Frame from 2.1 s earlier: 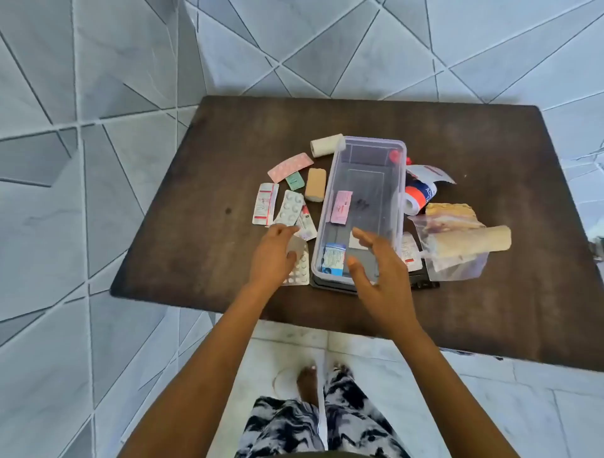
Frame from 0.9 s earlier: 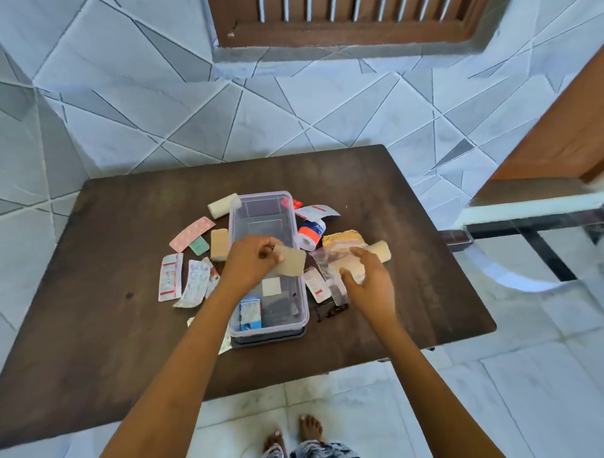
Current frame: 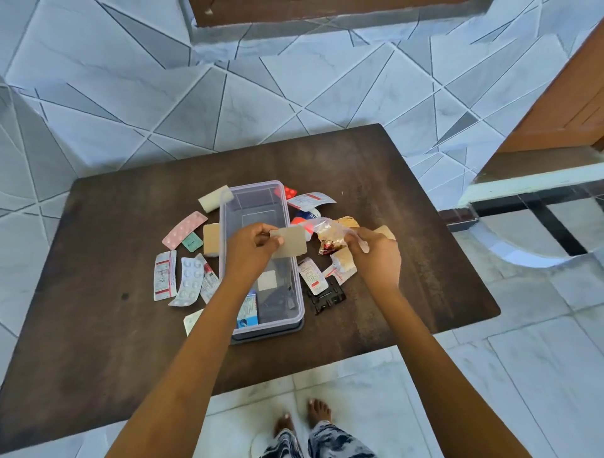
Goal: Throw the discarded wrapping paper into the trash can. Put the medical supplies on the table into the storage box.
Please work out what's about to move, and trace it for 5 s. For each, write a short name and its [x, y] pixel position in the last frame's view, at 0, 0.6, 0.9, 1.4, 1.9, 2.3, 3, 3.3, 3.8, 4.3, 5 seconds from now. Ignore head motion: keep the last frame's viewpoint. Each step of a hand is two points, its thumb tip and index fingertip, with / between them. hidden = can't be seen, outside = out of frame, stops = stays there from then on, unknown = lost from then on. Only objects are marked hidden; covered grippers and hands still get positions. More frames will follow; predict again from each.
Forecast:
beige wrapping paper piece: [290, 242] [473, 252] [567, 272] [487, 296] [391, 309] [387, 309] hidden hidden hidden hidden hidden
clear plastic wrapper: [336, 232] [583, 272] outside [535, 289] [415, 295] [406, 296] hidden hidden hidden hidden hidden
left hand: [279, 235]/[276, 230] [461, 249]/[463, 235] [544, 277]/[561, 271] [485, 305]/[481, 298] [392, 314]/[390, 310] [386, 313]/[382, 309] [555, 260]/[537, 239] outside [517, 296]/[480, 268] [298, 321]/[263, 299] [289, 234]/[289, 227]
right hand: [351, 232]/[352, 226] [532, 250]/[522, 248] [601, 271]/[589, 267] [517, 287]/[511, 288] [412, 300]/[418, 303] [403, 301]/[399, 296] outside/[600, 242] outside [558, 285]/[547, 240] [347, 312]/[339, 275] [332, 248]/[333, 226]

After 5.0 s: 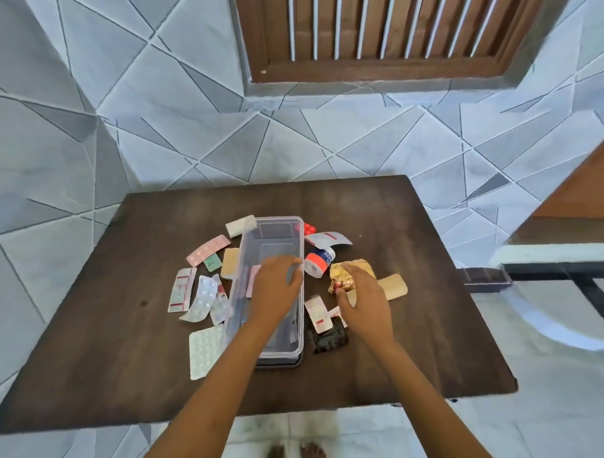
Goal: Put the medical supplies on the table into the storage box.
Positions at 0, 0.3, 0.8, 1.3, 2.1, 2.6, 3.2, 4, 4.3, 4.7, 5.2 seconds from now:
adhesive tape roll: [318, 262] [325, 260] [331, 258] [256, 230] [269, 249] [266, 243] stops
long tan bandage roll: [385, 289] [374, 292] [369, 292] [304, 229] [283, 253] stops
gold foil pill pack: [349, 272] [349, 272] [349, 272] [349, 272] [349, 272] [349, 272] [354, 274] [282, 280] [280, 290] [268, 308] [270, 309]
silver blister strip: [200, 298] [200, 298] [200, 298] [200, 298] [200, 298] [200, 298] [209, 286] [244, 262] [257, 279] [261, 290] [263, 285]
left hand: [298, 268]/[300, 261] [324, 253]/[319, 244] [335, 265]/[324, 235] [262, 231]/[241, 216] [266, 250]/[266, 238] [264, 250]/[263, 232] [220, 298]/[220, 277] [238, 251]/[243, 239] [250, 266]/[259, 262] [257, 277]/[259, 273] [259, 286]/[257, 285]
right hand: [338, 288]/[343, 266] [357, 309]/[355, 273] [365, 297]/[354, 276] [297, 235]/[305, 216] [280, 283]/[280, 253] [280, 275]/[279, 243] [342, 293]/[339, 283] [259, 296]/[254, 286] [275, 315]/[272, 294] [280, 309]/[280, 294] [288, 311]/[294, 321]

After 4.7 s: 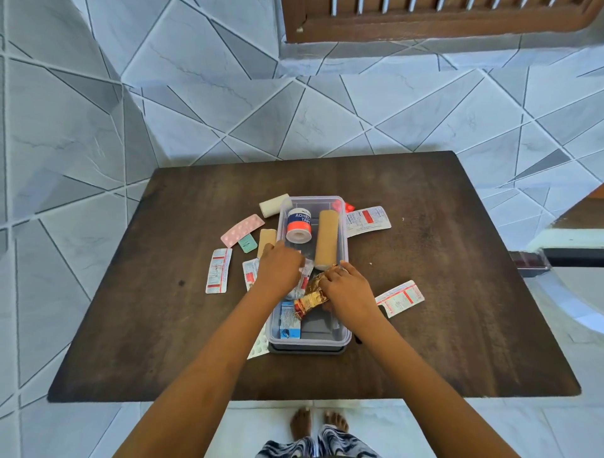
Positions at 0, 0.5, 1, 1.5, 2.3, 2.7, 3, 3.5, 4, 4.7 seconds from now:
gold foil pill pack: [312, 297] [316, 299] [328, 297] stops
large white pill blister pack: [260, 344] [260, 344] [260, 344] [254, 336] [289, 300] [298, 317] [299, 319] [293, 314] stops
small white and red blister pack: [362, 300] [362, 300] [359, 297] [356, 293] [337, 284] [322, 312] [320, 322] [316, 309] stops
black blister pack: [372, 328] [372, 328] [372, 328] [372, 328] [372, 328] [372, 328] [372, 328] [372, 328] [360, 327] [338, 261]
white and red medicine strip: [251, 274] [251, 274] [251, 274] [251, 274] [251, 274] [251, 274] [251, 274] [251, 274] [261, 286] [269, 247]
left hand: [297, 263]/[298, 258] [298, 272]/[295, 269] [281, 259]/[281, 255] [261, 346]/[249, 303] [289, 279]/[299, 268] [292, 290]/[298, 281] [289, 298]/[300, 291] [267, 263]/[277, 264] [268, 298]/[262, 256] [268, 229]/[271, 214]
right hand: [323, 297]/[322, 281] [331, 300]/[338, 309] [336, 287]/[330, 276] [354, 298]/[361, 280] [345, 273]/[349, 267] [331, 297]/[322, 284] [324, 299]/[325, 289] [357, 289]/[347, 273] [358, 337]/[361, 309] [341, 253]/[340, 232]

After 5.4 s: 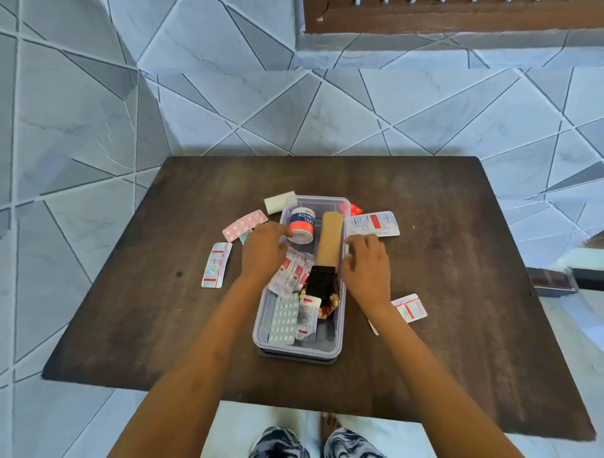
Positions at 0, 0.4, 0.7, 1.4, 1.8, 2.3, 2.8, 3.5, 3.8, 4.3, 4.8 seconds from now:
white strip with red stripes: [216, 264] [219, 254] [220, 253] [296, 256] [297, 272] [289, 276] stops
white strip with red stripes: [402, 311] [388, 313] [376, 309] [337, 225] [316, 270] [313, 279] stops
short tan bandage roll: [268, 239] [268, 239] [268, 239] [268, 239] [268, 239] [268, 239] [266, 224] [334, 221] stops
wide silver and red medicine strip: [374, 224] [374, 224] [374, 224] [374, 224] [374, 224] [382, 220] [384, 227] [367, 230] [298, 253] [297, 256] [307, 253]
pink and green pill strips: [244, 226] [244, 226] [244, 226] [244, 226] [244, 226] [244, 226] [244, 226] [244, 226] [244, 226] [255, 217] [256, 220]
left hand: [285, 235]/[289, 227] [236, 266]/[218, 251] [225, 264]/[214, 251] [297, 250]/[298, 229] [295, 260]/[293, 258] [262, 227]/[263, 221] [269, 219]/[260, 211] [321, 210]/[329, 211] [277, 201]/[282, 198] [247, 216]/[255, 212] [260, 245]/[249, 215]
right hand: [348, 256]/[347, 244] [378, 324]/[383, 286] [389, 309]/[390, 299] [331, 228]/[336, 205] [323, 250]/[323, 239] [355, 225]/[355, 209] [355, 233]/[357, 215] [350, 221]/[379, 207] [290, 267]/[301, 233] [291, 258]/[292, 231] [299, 214]/[299, 202]

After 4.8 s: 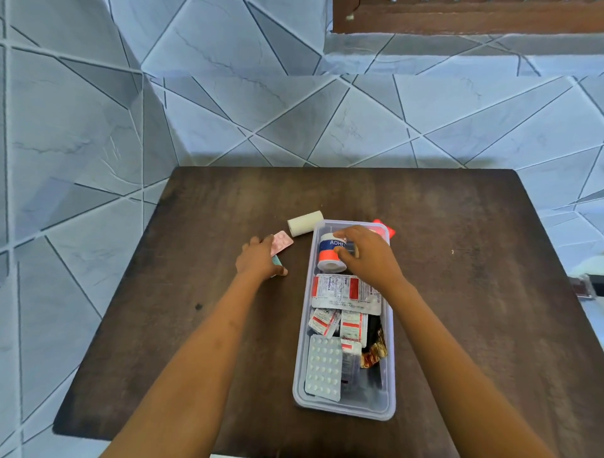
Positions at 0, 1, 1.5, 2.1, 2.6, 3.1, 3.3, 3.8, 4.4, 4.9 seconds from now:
pink and green pill strips: [279, 244] [278, 233] [328, 251] [338, 320] [328, 317] stops
red pill blister pack: [383, 229] [378, 226] [405, 239] [359, 317] [349, 325] stops
white gauze roll: [306, 223] [306, 223] [306, 223] [306, 223] [306, 223] [306, 209] [306, 212] [319, 275] [366, 388] [359, 390]
left hand: [286, 273]/[271, 238] [282, 256]/[266, 243] [320, 280]/[321, 263] [319, 324]/[331, 304] [291, 272]/[298, 261] [300, 218]/[298, 194] [299, 226]/[293, 205] [316, 300]/[308, 267] [349, 399]/[355, 364] [338, 388]/[350, 360]
right hand: [336, 247]/[335, 231] [383, 227]/[386, 223] [409, 236]/[410, 233] [359, 321]/[361, 305] [353, 277]/[352, 258] [352, 244]/[362, 218] [352, 250]/[363, 222] [379, 327]/[395, 286] [389, 383]/[393, 341] [390, 384]/[393, 343]

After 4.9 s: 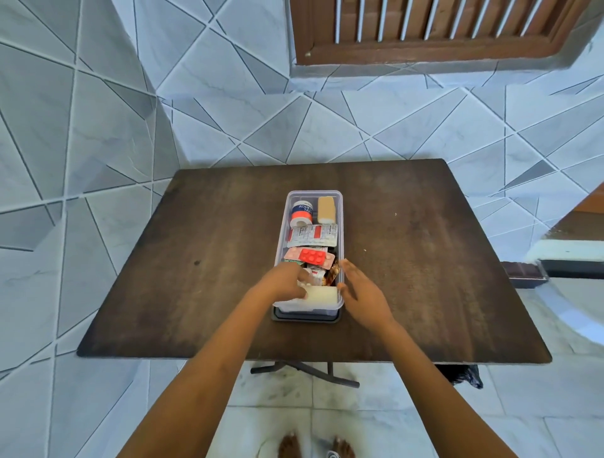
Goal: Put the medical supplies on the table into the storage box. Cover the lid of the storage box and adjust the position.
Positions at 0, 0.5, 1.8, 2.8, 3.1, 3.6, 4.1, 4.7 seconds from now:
clear plastic storage box: [311, 251] [309, 252] [261, 255] [311, 305] [311, 305] [311, 305] [313, 250] [314, 245]
dark gray box lid: [306, 316] [306, 316] [329, 264] [327, 239] [313, 246] [316, 251] [315, 255] [313, 257]
left hand: [302, 292]/[312, 278] [280, 265]/[279, 261] [230, 274]/[240, 264] [302, 237]/[303, 237] [280, 243]/[277, 235] [283, 248]/[284, 244] [287, 194]/[291, 201] [290, 189]/[286, 202]
right hand: [339, 283]/[341, 258] [337, 275]/[333, 262] [338, 271]/[360, 276] [308, 248]/[317, 232] [340, 250]/[349, 241] [340, 262]/[342, 263] [338, 202]/[338, 207] [341, 191]/[342, 203]

